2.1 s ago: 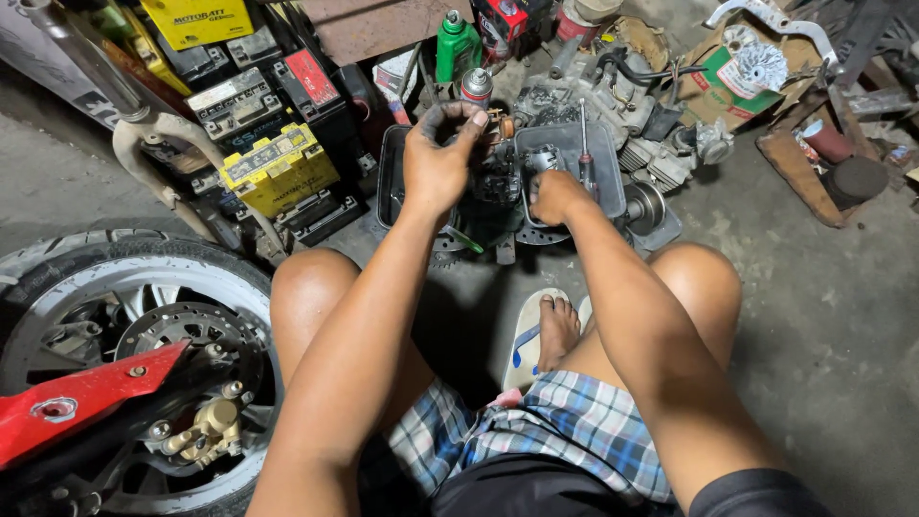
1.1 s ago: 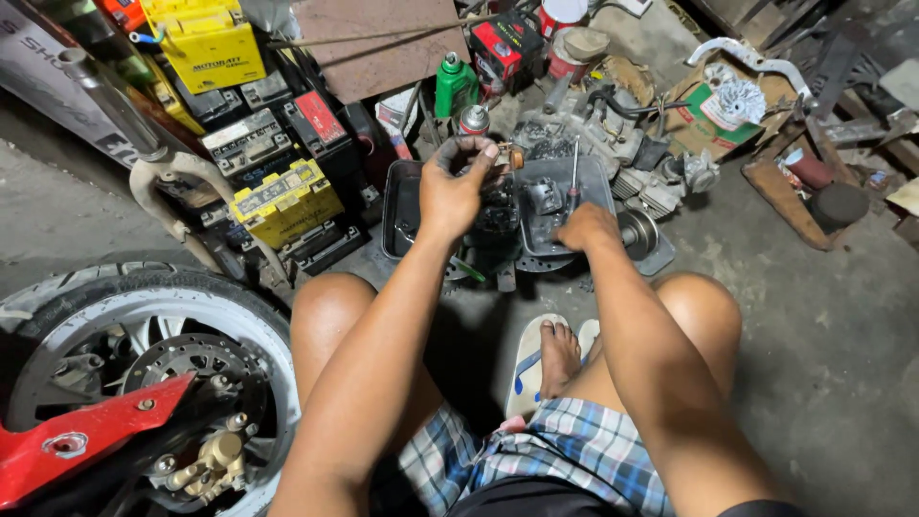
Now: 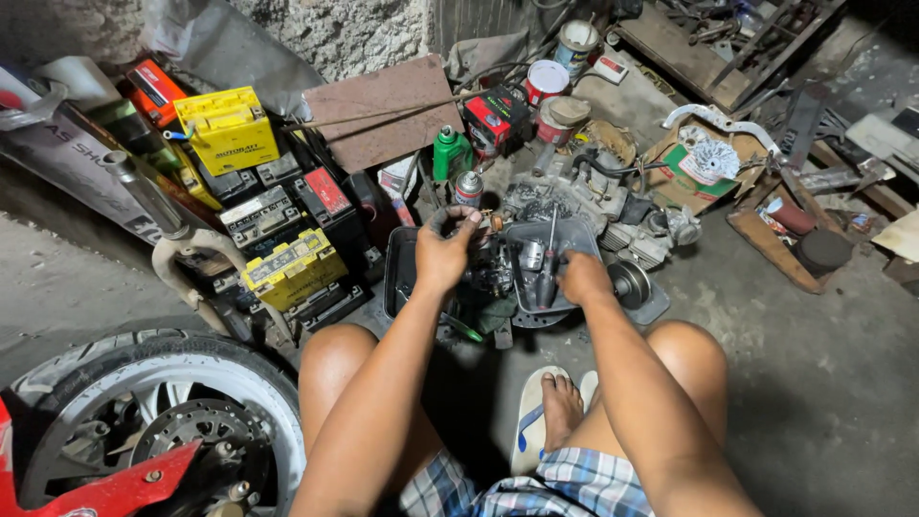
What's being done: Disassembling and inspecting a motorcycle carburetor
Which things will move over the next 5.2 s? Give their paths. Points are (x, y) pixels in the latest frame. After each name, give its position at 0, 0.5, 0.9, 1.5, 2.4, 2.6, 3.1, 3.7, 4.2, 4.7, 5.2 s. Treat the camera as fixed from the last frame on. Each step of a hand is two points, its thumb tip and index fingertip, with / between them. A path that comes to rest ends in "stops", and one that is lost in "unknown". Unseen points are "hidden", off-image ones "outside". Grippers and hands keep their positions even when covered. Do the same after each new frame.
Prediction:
orange carburetor float: (491, 223) (489, 227) (488, 228) (486, 227) (502, 225) (505, 225) (503, 227) (507, 227) (507, 228) (505, 229) (521, 219)
black-handled screwdriver: (549, 266) (545, 270) (548, 300) stops
left hand: (480, 215)/(472, 211) (478, 220)/(470, 215) (476, 221)/(467, 216) (475, 221)/(467, 216) (488, 219)/(482, 216) (489, 220)/(485, 217) (492, 223)/(489, 217) (494, 223)/(491, 218) (491, 220)/(487, 217) (493, 222)/(490, 220) (478, 229)/(455, 220)
right hand: (560, 278)/(563, 261) (552, 277)/(564, 254) (572, 259)/(569, 264) (573, 257)/(570, 264) (532, 220)/(532, 204) (523, 220)/(526, 205) (516, 220)/(518, 209) (537, 208)/(538, 205) (529, 215)/(532, 210) (520, 220)/(522, 212) (543, 208)/(546, 202)

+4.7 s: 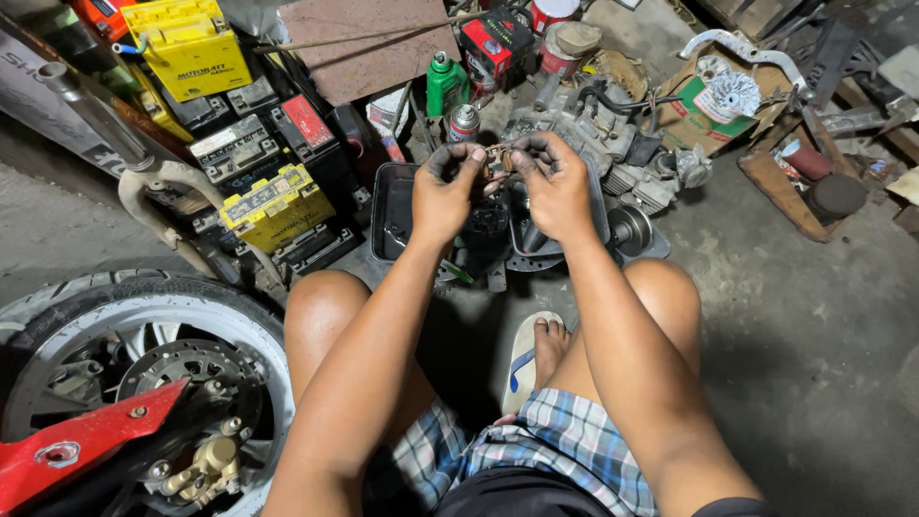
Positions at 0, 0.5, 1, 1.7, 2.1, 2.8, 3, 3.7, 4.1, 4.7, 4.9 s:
orange carburetor float: (500, 162) (517, 152) (519, 153) (516, 155) (515, 156) (521, 150) (523, 148) (526, 144) (505, 147) (496, 152) (494, 151)
silver carburetor body: (490, 215) (490, 215) (491, 210) (490, 207) (489, 208) (480, 177) (477, 166) (483, 156) stops
left hand: (487, 154)/(484, 152) (469, 163)/(446, 153) (485, 234)/(474, 179) (466, 208)/(471, 182) (473, 213)/(470, 183) (474, 187)/(456, 156) (469, 162)/(435, 133) (477, 160)/(448, 158) (484, 162)/(463, 160) (466, 156)/(468, 158) (465, 140)/(470, 149)
right hand: (515, 153)/(518, 144) (542, 140)/(545, 132) (545, 142)/(548, 135) (541, 145)/(544, 138) (542, 145)/(545, 138) (549, 141)/(552, 135) (553, 137)/(556, 133) (561, 131)/(564, 128) (539, 134)/(541, 127) (525, 140)/(522, 137) (525, 137)/(526, 134)

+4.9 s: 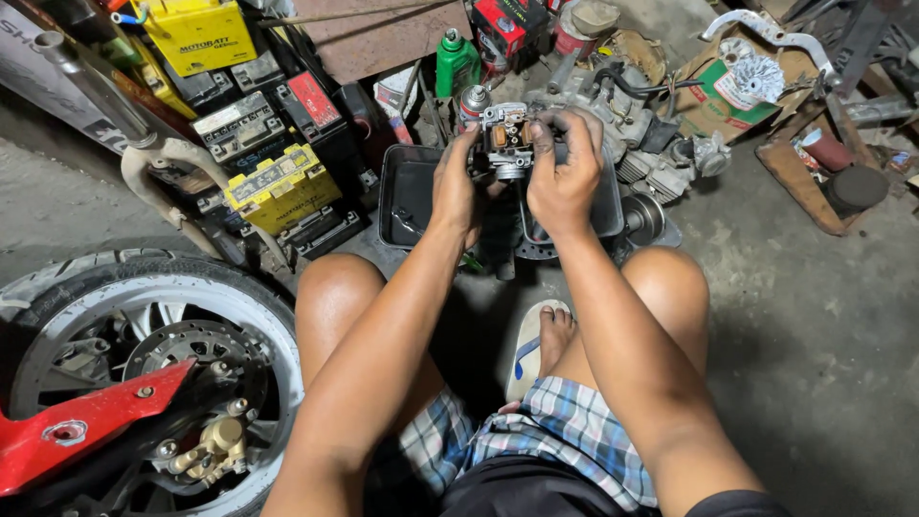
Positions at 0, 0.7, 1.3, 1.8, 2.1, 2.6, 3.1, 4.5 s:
orange carburetor float: (510, 135) (503, 139) (499, 144) (490, 146) (488, 148) (481, 150) hidden (490, 155)
silver carburetor body: (504, 141) (499, 143) (495, 146) (492, 150) (488, 151) (482, 154) (481, 157) (489, 156)
left hand: (479, 123)/(484, 132) (490, 130)/(483, 141) (489, 131)/(479, 142) (474, 123)/(479, 143) (475, 125)/(470, 151) (468, 128)/(462, 154) (478, 127)/(468, 153) (461, 131)/(470, 138)
right hand: (542, 121)/(544, 117) (522, 131)/(525, 127) (509, 142)/(510, 133) (504, 144)/(506, 135) (508, 151)/(509, 141) (487, 159)/(487, 150) (484, 159)/(486, 147) (515, 132)/(513, 129)

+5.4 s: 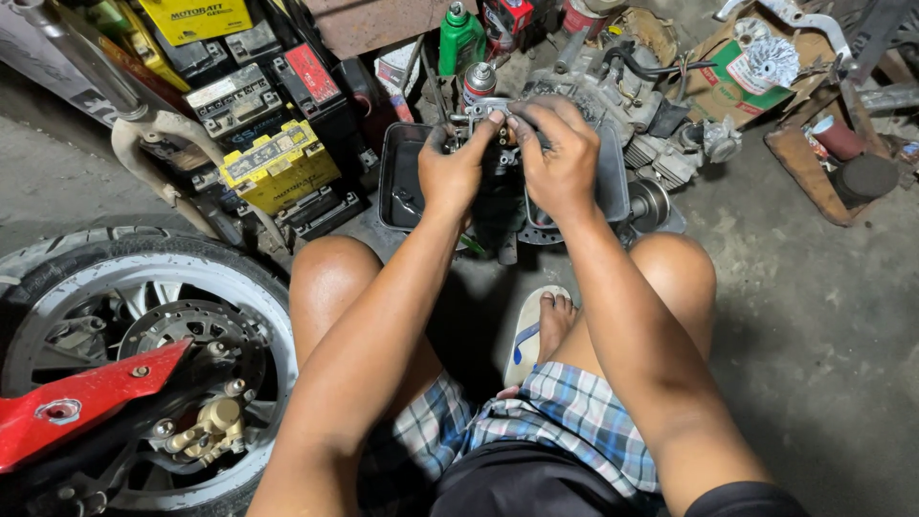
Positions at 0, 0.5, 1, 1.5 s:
orange carburetor float: (503, 136) (487, 132) (483, 129) (491, 128)
silver carburetor body: (488, 129) (478, 118) (476, 110) (476, 103)
right hand: (521, 118)/(513, 107) (521, 113)/(517, 112) (522, 114)/(521, 112) (528, 111)/(536, 133)

